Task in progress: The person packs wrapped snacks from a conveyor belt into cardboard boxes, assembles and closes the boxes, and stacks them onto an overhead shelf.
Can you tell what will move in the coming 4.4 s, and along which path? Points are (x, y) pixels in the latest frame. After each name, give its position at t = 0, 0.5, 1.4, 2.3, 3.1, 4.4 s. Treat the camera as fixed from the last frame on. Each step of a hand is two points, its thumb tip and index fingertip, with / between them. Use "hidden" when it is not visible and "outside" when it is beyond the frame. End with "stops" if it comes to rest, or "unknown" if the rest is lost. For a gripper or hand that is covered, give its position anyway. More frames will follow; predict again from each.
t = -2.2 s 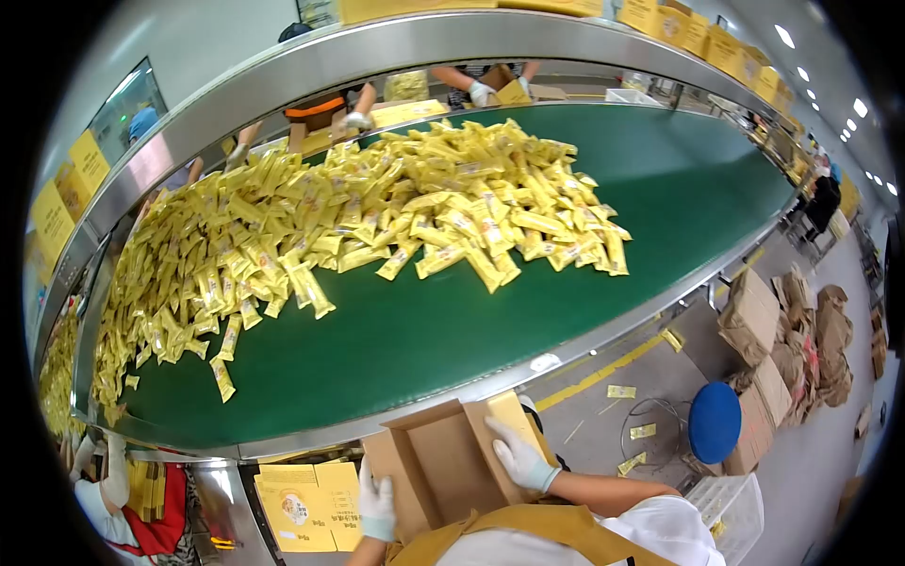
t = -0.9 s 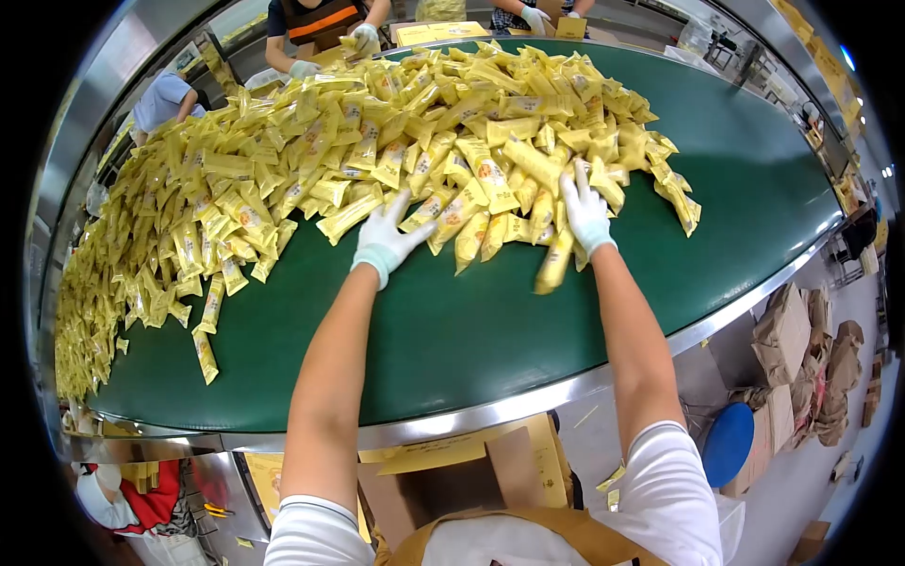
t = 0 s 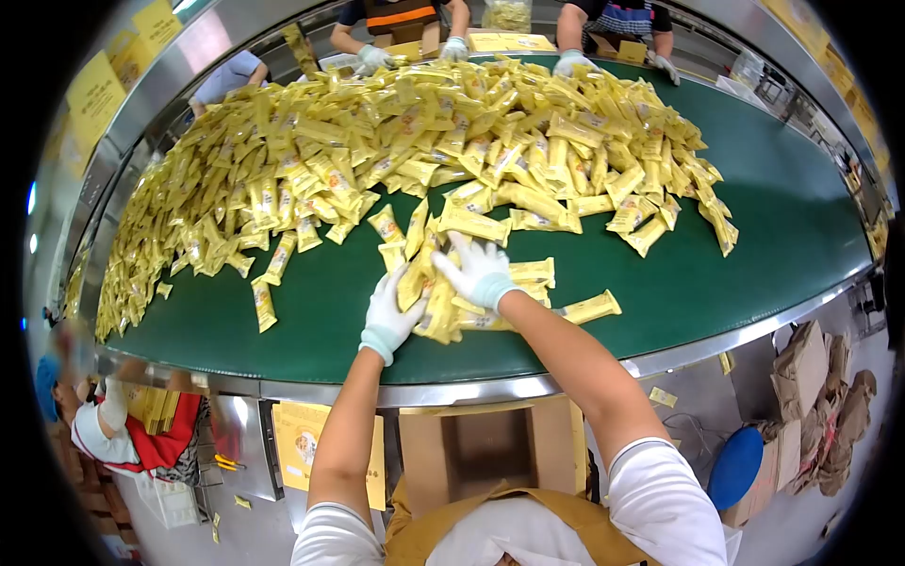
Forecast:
bunch of yellow wrapped snacks: hidden hidden (429, 367) (368, 341) (392, 306) (409, 471)
bunch of yellow wrapped snacks: hidden (570, 319) (536, 323) (543, 311) (451, 343) (454, 473)
left hand: (426, 302)/(405, 265) (416, 341)/(401, 307) (436, 389)/(437, 359) (393, 367)/(371, 319) (404, 345)/(382, 288) (412, 547)/(411, 434)
right hand: (433, 260)/(452, 233) (587, 333)/(573, 305) (548, 334)/(541, 315) (535, 347)/(542, 295) (472, 376)/(462, 332) (459, 508)/(435, 466)

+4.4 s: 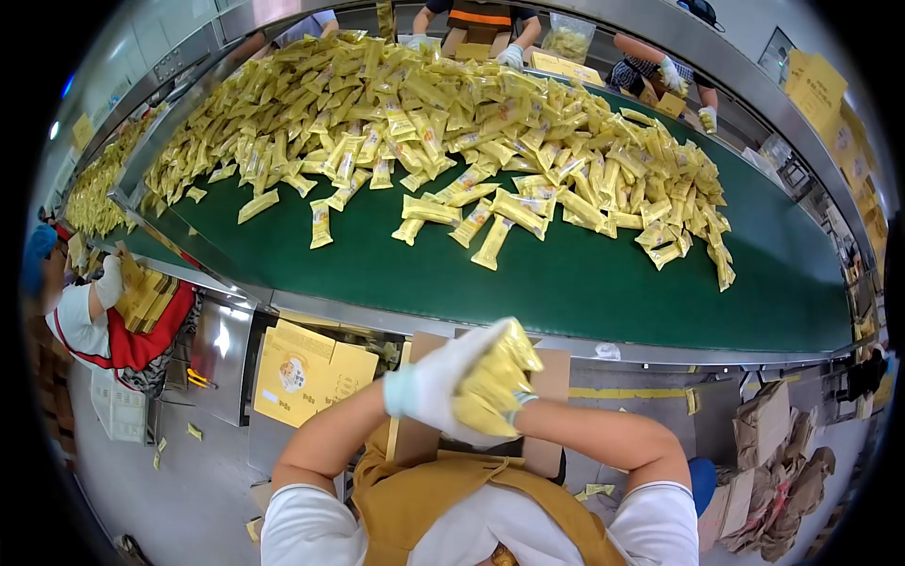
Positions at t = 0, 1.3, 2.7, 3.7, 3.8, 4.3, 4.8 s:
bunch of yellow wrapped snacks: (502, 361) (457, 369) stops
bunch of yellow wrapped snacks: (485, 408) (448, 418) stops
bunch of yellow wrapped snacks: hidden hidden (451, 279) (410, 258) (411, 268) (411, 286) (412, 209)
bunch of yellow wrapped snacks: hidden hidden (551, 275) (538, 294) (540, 301) (538, 262) (504, 284)
left hand: (489, 436)/(505, 332) (480, 209)/(457, 175) (462, 298)/(448, 273) (406, 276)/(413, 236) (413, 289)/(417, 243) (412, 313)/(404, 252) (408, 172)/(419, 182)
right hand: (485, 439)/(466, 400) (576, 204)/(582, 199) (544, 292)/(561, 272) (544, 316)/(558, 292) (531, 333)/(557, 291) (533, 288)/(557, 261) (509, 309)/(516, 277)

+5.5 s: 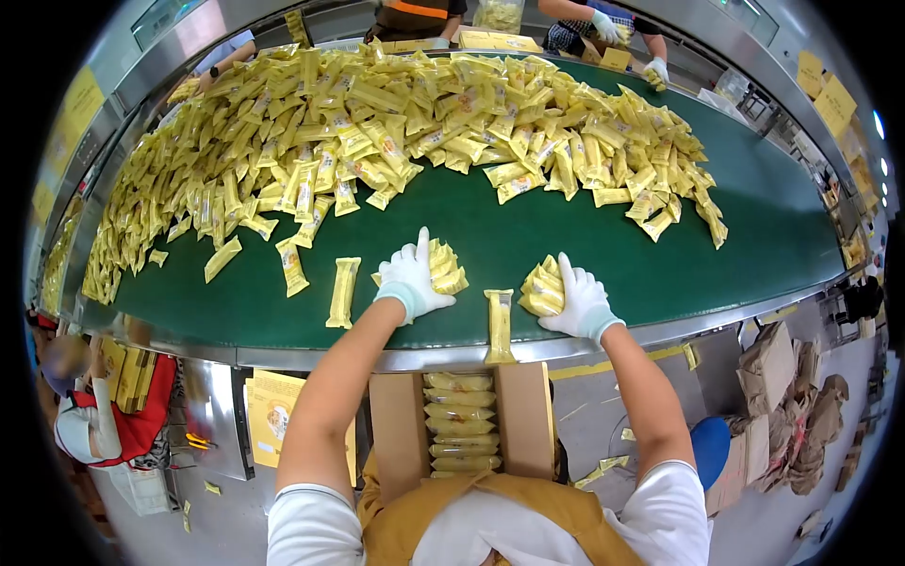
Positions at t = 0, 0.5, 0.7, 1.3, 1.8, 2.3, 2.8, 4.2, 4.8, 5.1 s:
bunch of yellow wrapped snacks: (436, 269) (324, 329) (351, 359) (459, 403) (455, 400) (428, 400) stops
bunch of yellow wrapped snacks: (546, 289) (487, 376) (446, 438) (447, 460) (448, 459) (440, 447) stops
bunch of yellow wrapped snacks: hidden hidden hidden hidden hidden hidden (372, 259) (354, 301) (350, 319) (354, 319)
bunch of yellow wrapped snacks: hidden hidden hidden hidden hidden hidden (450, 233) (408, 245) (443, 296) (450, 294)
left hand: (452, 302)/(420, 231) (266, 316)/(322, 289) (276, 348)/(348, 317) (460, 425)/(463, 375) (426, 444)/(448, 399) (330, 231)/(308, 212) (414, 276)/(412, 236) (353, 319)/(342, 297) (357, 346)/(341, 298) (348, 337)/(345, 298)
right hand: (543, 322)/(565, 256) (491, 442)/(485, 341) (465, 475)/(427, 410) (463, 469)/(441, 443) (467, 474)/(448, 455) (568, 183)/(592, 168) (452, 247)/(466, 214) (405, 264)/(423, 243) (454, 327)/(458, 264) (464, 325)/(459, 263)

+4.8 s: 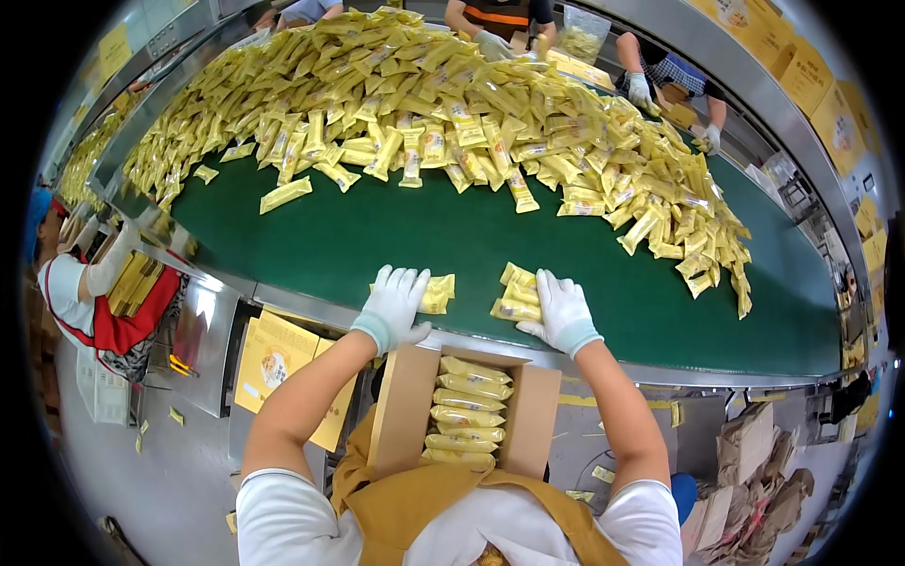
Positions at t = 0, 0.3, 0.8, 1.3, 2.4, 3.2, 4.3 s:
yellow cardboard box: (467, 416) (467, 416) (467, 416) (467, 416) (467, 416) (492, 377) hidden
bunch of yellow wrapped snacks: (427, 293) (428, 295) (423, 262) (471, 401) (454, 385) (523, 364) hidden
bunch of yellow wrapped snacks: (520, 296) (524, 296) (460, 421) (444, 444) (456, 452) (458, 406) hidden
left hand: (426, 321)/(423, 271) (416, 310)/(425, 272) (412, 291)/(415, 241) (455, 418)/(477, 368) (458, 467)/(468, 404) (363, 378)/(367, 357) outside
right hand: (522, 327)/(542, 271) (528, 327)/(541, 270) (476, 455)/(458, 419) (445, 472)/(428, 433) (479, 479)/(476, 460) (571, 367)/(578, 373) outside

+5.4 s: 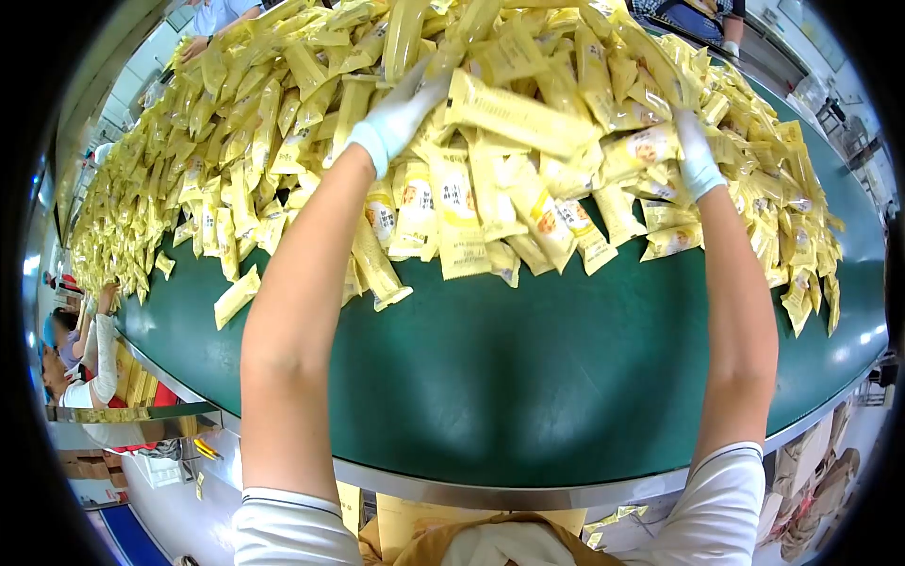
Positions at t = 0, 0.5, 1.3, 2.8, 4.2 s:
yellow cardboard box: (474, 521) (474, 521) (474, 521) outside outside
left hand: (447, 78)/(430, 55) (480, 215)/(471, 136) (477, 528)/(493, 503) outside outside
right hand: (670, 102)/(657, 104) (609, 234)/(617, 200) (518, 524)/(574, 490) outside outside

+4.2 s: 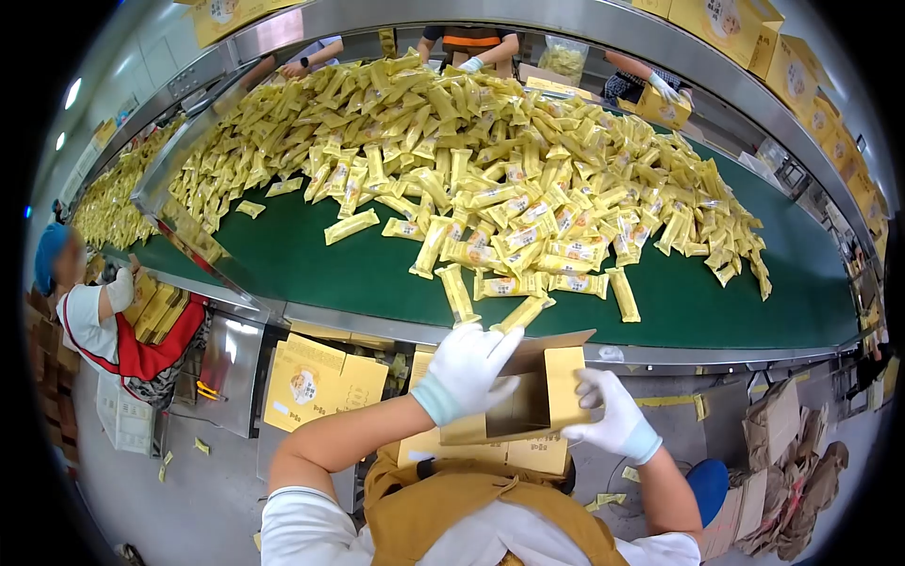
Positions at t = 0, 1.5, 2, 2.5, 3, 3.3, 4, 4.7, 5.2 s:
yellow cardboard box: (516, 389) (484, 408) (463, 394) stops
bunch of yellow wrapped snacks: hidden hidden hidden hidden (520, 305) (522, 311) (512, 317) (517, 306) (487, 298)
left hand: (511, 380)/(519, 336) (436, 398)/(434, 395) (463, 322)/(469, 287) (474, 289)/(497, 271) (425, 320)/(440, 290) (380, 307)/(410, 292) (445, 322)/(456, 302) (444, 320)/(452, 282) (428, 332)/(434, 280)
right hand: (560, 439)/(577, 378) (529, 408)/(562, 370) (559, 314)/(575, 285) (532, 255)/(553, 232) (524, 325)/(550, 287) (542, 373)/(550, 314) (517, 327)/(516, 307) (520, 324)/(525, 289) (488, 324)/(497, 283)

